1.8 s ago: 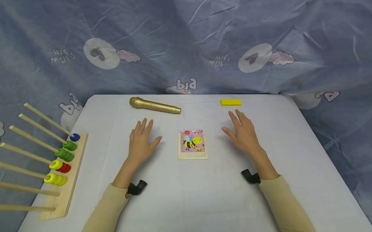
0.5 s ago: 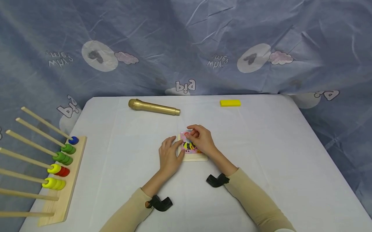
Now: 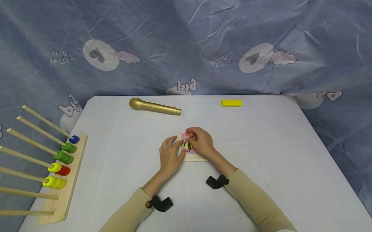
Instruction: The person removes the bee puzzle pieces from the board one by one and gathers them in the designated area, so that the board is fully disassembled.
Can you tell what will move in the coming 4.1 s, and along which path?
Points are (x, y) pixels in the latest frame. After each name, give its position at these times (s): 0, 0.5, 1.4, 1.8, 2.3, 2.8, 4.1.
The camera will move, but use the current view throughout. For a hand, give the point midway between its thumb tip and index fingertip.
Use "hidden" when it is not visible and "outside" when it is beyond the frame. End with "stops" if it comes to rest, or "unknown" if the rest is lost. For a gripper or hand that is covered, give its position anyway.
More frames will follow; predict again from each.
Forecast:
pink puzzle piece with red flower: (185, 135) (185, 135) (187, 132) (215, 125) (224, 127) stops
right hand: (190, 135) (190, 136) (192, 131) (221, 122) (230, 124) (233, 122) (199, 131)

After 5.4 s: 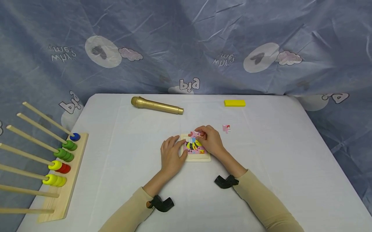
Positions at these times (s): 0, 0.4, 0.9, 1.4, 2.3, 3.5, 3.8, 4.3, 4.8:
pink puzzle edge piece: (195, 134) (195, 134) (195, 135) (195, 135) (195, 135) (195, 133) (211, 122) (240, 125) (236, 127)
right hand: (200, 135) (201, 134) (201, 134) (201, 134) (200, 136) (202, 133) (220, 121) (249, 122) (245, 126)

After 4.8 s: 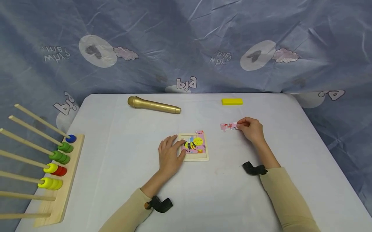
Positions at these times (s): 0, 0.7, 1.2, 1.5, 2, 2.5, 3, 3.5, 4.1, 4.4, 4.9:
pink puzzle corner with yellow tab: (200, 133) (200, 133) (200, 133) (200, 133) (199, 133) (200, 133) (201, 133) (211, 125) (243, 125) stops
right hand: (243, 124) (232, 120) (207, 126) (204, 129) (203, 132) (204, 134) (205, 131) (219, 122) (251, 121) stops

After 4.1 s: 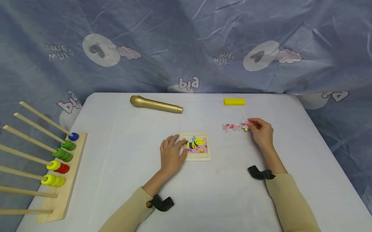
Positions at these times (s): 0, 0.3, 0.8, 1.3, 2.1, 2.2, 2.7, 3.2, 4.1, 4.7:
right hand: (253, 121) (253, 123) (254, 122) (251, 119) (199, 130) (197, 132) (194, 136) (193, 139) stops

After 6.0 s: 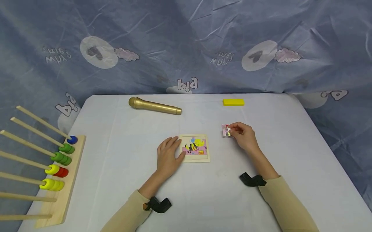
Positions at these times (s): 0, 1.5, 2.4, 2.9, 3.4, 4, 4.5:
right hand: (234, 129) (235, 135) (211, 135) (197, 140) stops

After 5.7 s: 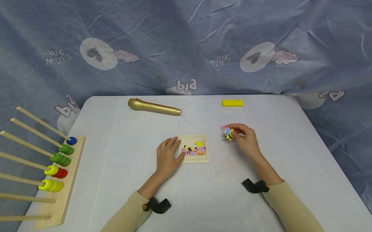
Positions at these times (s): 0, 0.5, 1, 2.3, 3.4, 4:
puzzle piece with blue wings and stripes: (228, 133) (237, 134) stops
right hand: (234, 129) (245, 130) (243, 132) (245, 129) (202, 140) (202, 143)

